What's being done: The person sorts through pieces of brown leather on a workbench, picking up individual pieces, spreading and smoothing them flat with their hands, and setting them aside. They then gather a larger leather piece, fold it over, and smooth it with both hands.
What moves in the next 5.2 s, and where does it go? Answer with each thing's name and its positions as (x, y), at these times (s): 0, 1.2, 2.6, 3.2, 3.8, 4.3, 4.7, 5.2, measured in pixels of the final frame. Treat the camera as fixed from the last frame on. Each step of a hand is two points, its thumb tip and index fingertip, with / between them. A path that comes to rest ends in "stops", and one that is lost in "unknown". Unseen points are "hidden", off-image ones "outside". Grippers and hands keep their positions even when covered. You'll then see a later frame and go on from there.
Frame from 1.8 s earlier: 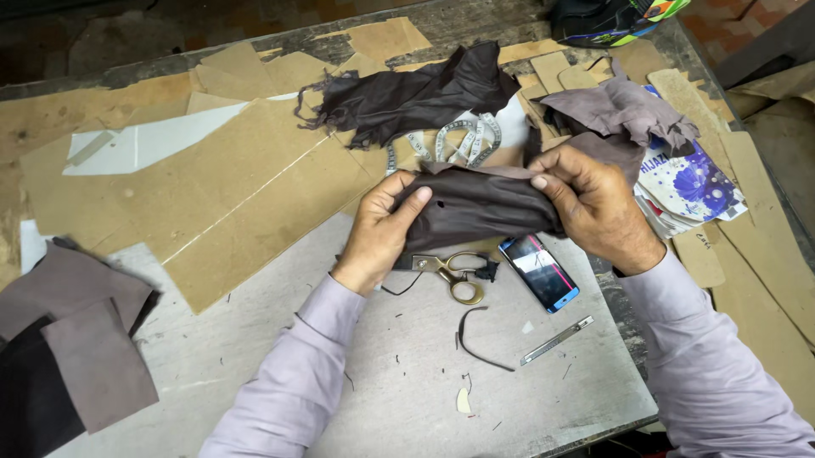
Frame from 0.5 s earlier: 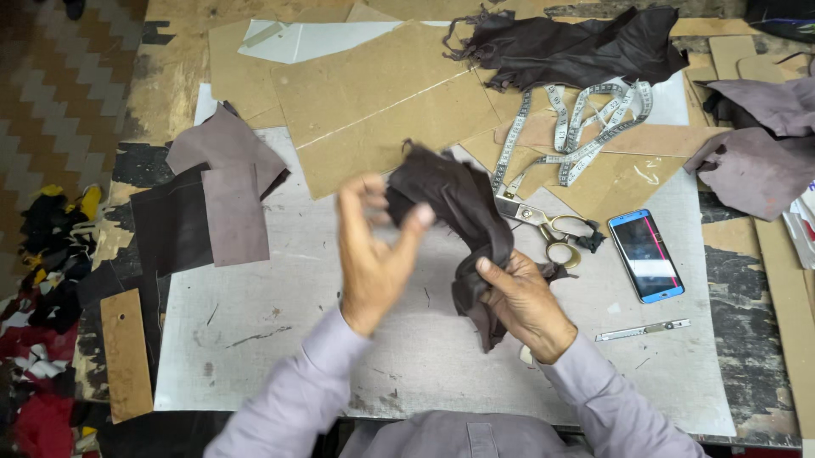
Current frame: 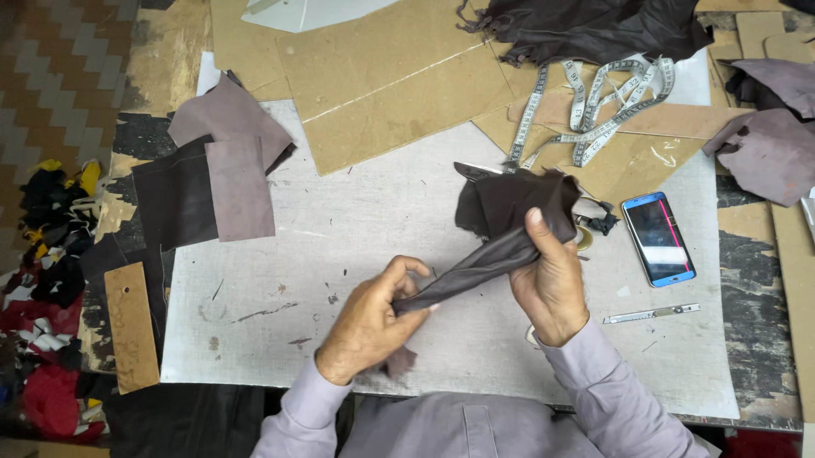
long dark brown leather piece: (499, 242) (407, 266) (394, 274) (397, 276) (390, 274) (449, 114) outside (397, 73)
irregular brown leather piece: (779, 83) (779, 83) (779, 83) (779, 83) (779, 83) (779, 83) (779, 83) outside
left hand: (428, 310)/(424, 281) (293, 300)/(262, 284) (278, 308)/(252, 275) (284, 316)/(273, 288) (301, 287)/(299, 276) (383, 52)/(358, 22) outside (568, 148)/(547, 88)
right hand: (538, 216)/(537, 196) (497, 269)/(517, 245) (356, 346)/(344, 262) (375, 368)/(409, 282) (505, 275)/(517, 270) (676, 54)/(690, 44) outside outside

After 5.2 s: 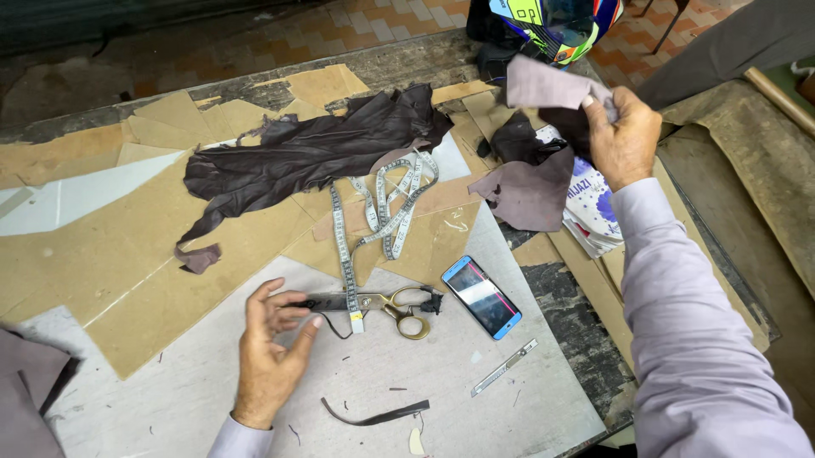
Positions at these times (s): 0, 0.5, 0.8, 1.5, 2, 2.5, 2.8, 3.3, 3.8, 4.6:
irregular brown leather piece: (560, 92) (429, 346) (347, 349) (258, 432) (265, 426) (261, 420) (265, 425) (255, 437) (246, 451) (224, 454)
left hand: (321, 320)/(280, 275) (356, 380)/(366, 343) (236, 413)/(253, 406) outside outside/(171, 451) outside/(164, 447) outside/(172, 435) outside/(162, 445) outside outside
right hand: (585, 94)/(601, 103) (411, 380)/(372, 326) (389, 373)/(398, 364) (275, 418)/(268, 394) (264, 432)/(283, 399) (249, 404)/(259, 403) (286, 408)/(308, 432) (272, 428)/(285, 422) outside/(326, 436) outside

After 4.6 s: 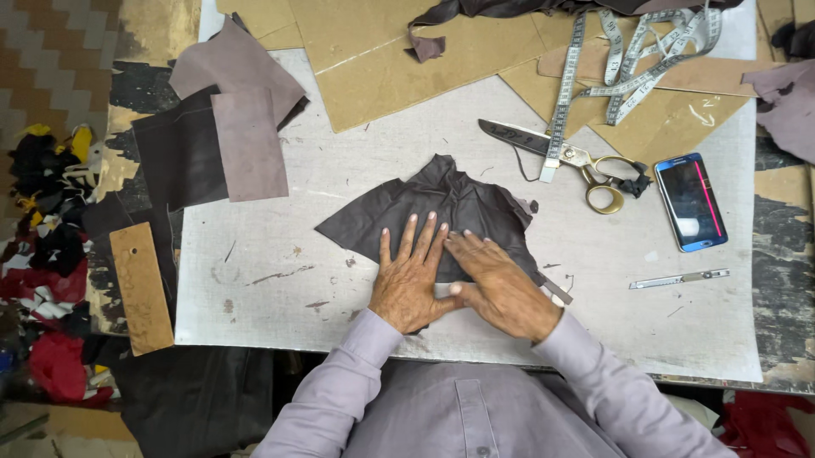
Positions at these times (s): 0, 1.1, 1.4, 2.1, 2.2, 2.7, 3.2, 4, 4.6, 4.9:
irregular brown leather piece: (439, 216) (428, 218) (415, 220) (425, 225) (418, 197) stops
rectangular mauve leather piece: (250, 144) (250, 144) (250, 144) (303, 165) (378, 265) (459, 248) (461, 246) (463, 241) (464, 243) (454, 242)
left hand: (474, 306)/(442, 225) (350, 303)/(336, 249) (208, 170)/(170, 152) (302, 210)/(303, 182) (365, 269)/(379, 245) (427, 242)/(414, 209) (443, 272)/(434, 252) (485, 257)/(490, 214) (453, 247)/(438, 201) (451, 258)/(474, 222)
right hand: (452, 289)/(452, 238) (355, 297)/(399, 211) (308, 329)/(332, 228) (443, 280)/(478, 219) (459, 288)/(494, 230) (488, 246)/(513, 215) (489, 256)/(490, 238) (490, 249)/(506, 206) (487, 254)/(506, 209) (494, 255)/(511, 212)

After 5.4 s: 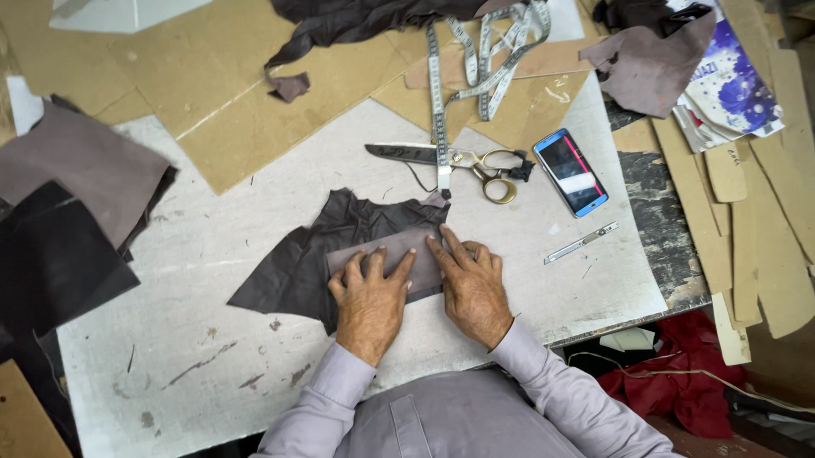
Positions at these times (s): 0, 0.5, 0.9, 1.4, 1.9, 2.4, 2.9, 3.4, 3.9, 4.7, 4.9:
silver utility knife: (581, 243) (581, 241) (576, 249) (361, 236) (350, 237) (464, 212) (448, 242) (445, 248) (458, 312) (467, 277) (481, 273)
left hand: (408, 284)/(411, 254) (414, 284)/(417, 250) (412, 280)/(406, 246) (401, 276)/(382, 253) (398, 274)/(377, 252) (406, 268)/(383, 238) (409, 280)/(405, 230) (417, 276)/(420, 221) (420, 272)/(423, 215) (424, 275)/(422, 221) (429, 274)/(424, 221)
right hand: (448, 276)/(432, 235) (582, 250)/(567, 237) (577, 251)/(566, 238) (354, 233)/(332, 229) (343, 233)/(329, 229) (466, 203)/(451, 200) (438, 248)/(442, 223) (435, 242)/(436, 220) (452, 305)/(452, 278) (454, 284)/(468, 286) (467, 285)/(475, 284)

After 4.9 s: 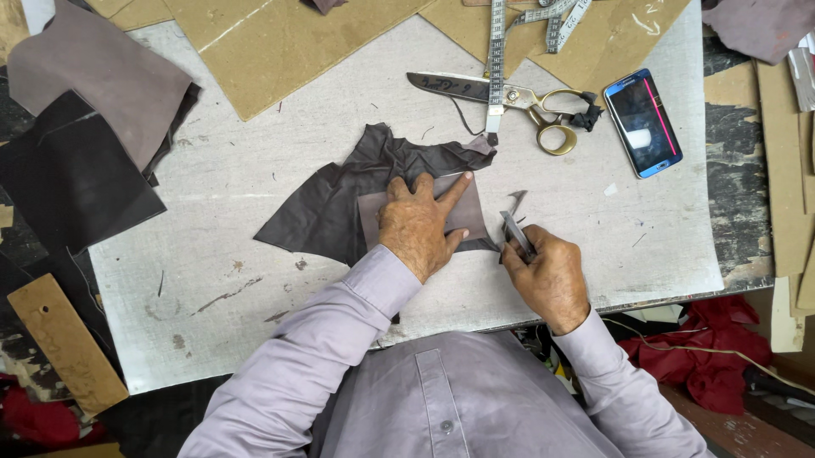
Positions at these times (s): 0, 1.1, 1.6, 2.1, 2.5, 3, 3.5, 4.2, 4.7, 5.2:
silver utility knife: (517, 235) (452, 233) (373, 253) (448, 237) (506, 224) (459, 255) (375, 244) (312, 224) (340, 313) (454, 195)
left hand: (465, 234)/(466, 175) (363, 238)/(412, 202) (372, 222)/(416, 197) (392, 232)/(456, 199) (385, 216)/(464, 203) (372, 223)/(431, 192) (344, 192)/(395, 195) (341, 187)/(387, 194) (352, 179)/(394, 195) (334, 244)/(317, 176)
right hand: (506, 250)/(514, 250) (452, 246)/(439, 223) (389, 253)/(363, 249) (444, 245)/(413, 240) (530, 224)/(506, 215) (443, 267)/(449, 232) (368, 257)/(366, 235) (308, 219)/(307, 192) (340, 327)/(342, 301) (410, 211)/(451, 190)

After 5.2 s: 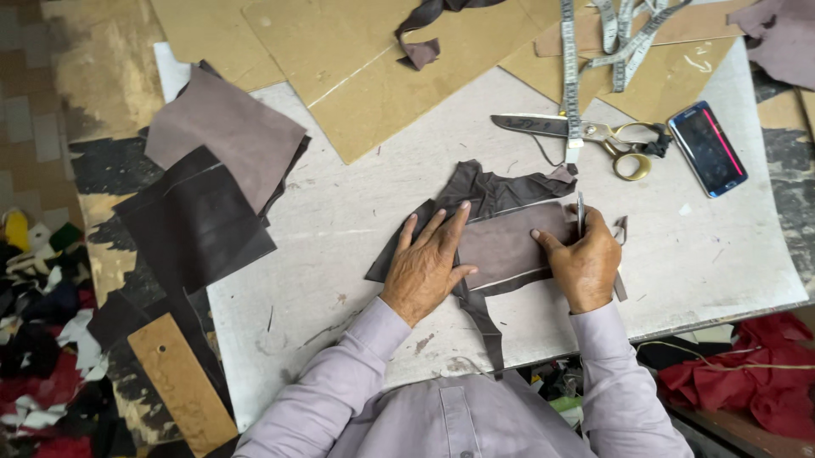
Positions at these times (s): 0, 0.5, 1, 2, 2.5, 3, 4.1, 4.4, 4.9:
irregular brown leather piece: (465, 193) (458, 201) (464, 212) (492, 216) (516, 227) (507, 250) (537, 357) hidden hidden
rectangular mauve leather piece: (512, 246) (519, 233) (531, 280) (552, 348) (521, 267) (407, 227) (229, 196) stops
silver utility knife: (581, 216) (559, 214) (586, 260) (641, 245) (684, 234) (509, 298) (572, 382) (635, 374) (747, 359)
small dark leather scrap: hidden hidden hidden hidden hidden (475, 204) (475, 204) (488, 209) (601, 270)
left hand: (473, 266)/(467, 205) (477, 273)/(466, 216) (475, 270)/(467, 220) (531, 214)/(511, 201) (555, 277)/(546, 250) (427, 227)/(409, 210) (485, 262)/(476, 220) (475, 240)/(485, 226) (569, 288)/(581, 288)
right hand: (537, 233)/(574, 212) (538, 240)/(552, 235) (549, 274)/(562, 269) (592, 349)/(607, 347) (614, 257)/(615, 241) (503, 307)/(499, 313) (580, 402)/(582, 408) (618, 409)/(621, 413) (731, 376)/(735, 379)

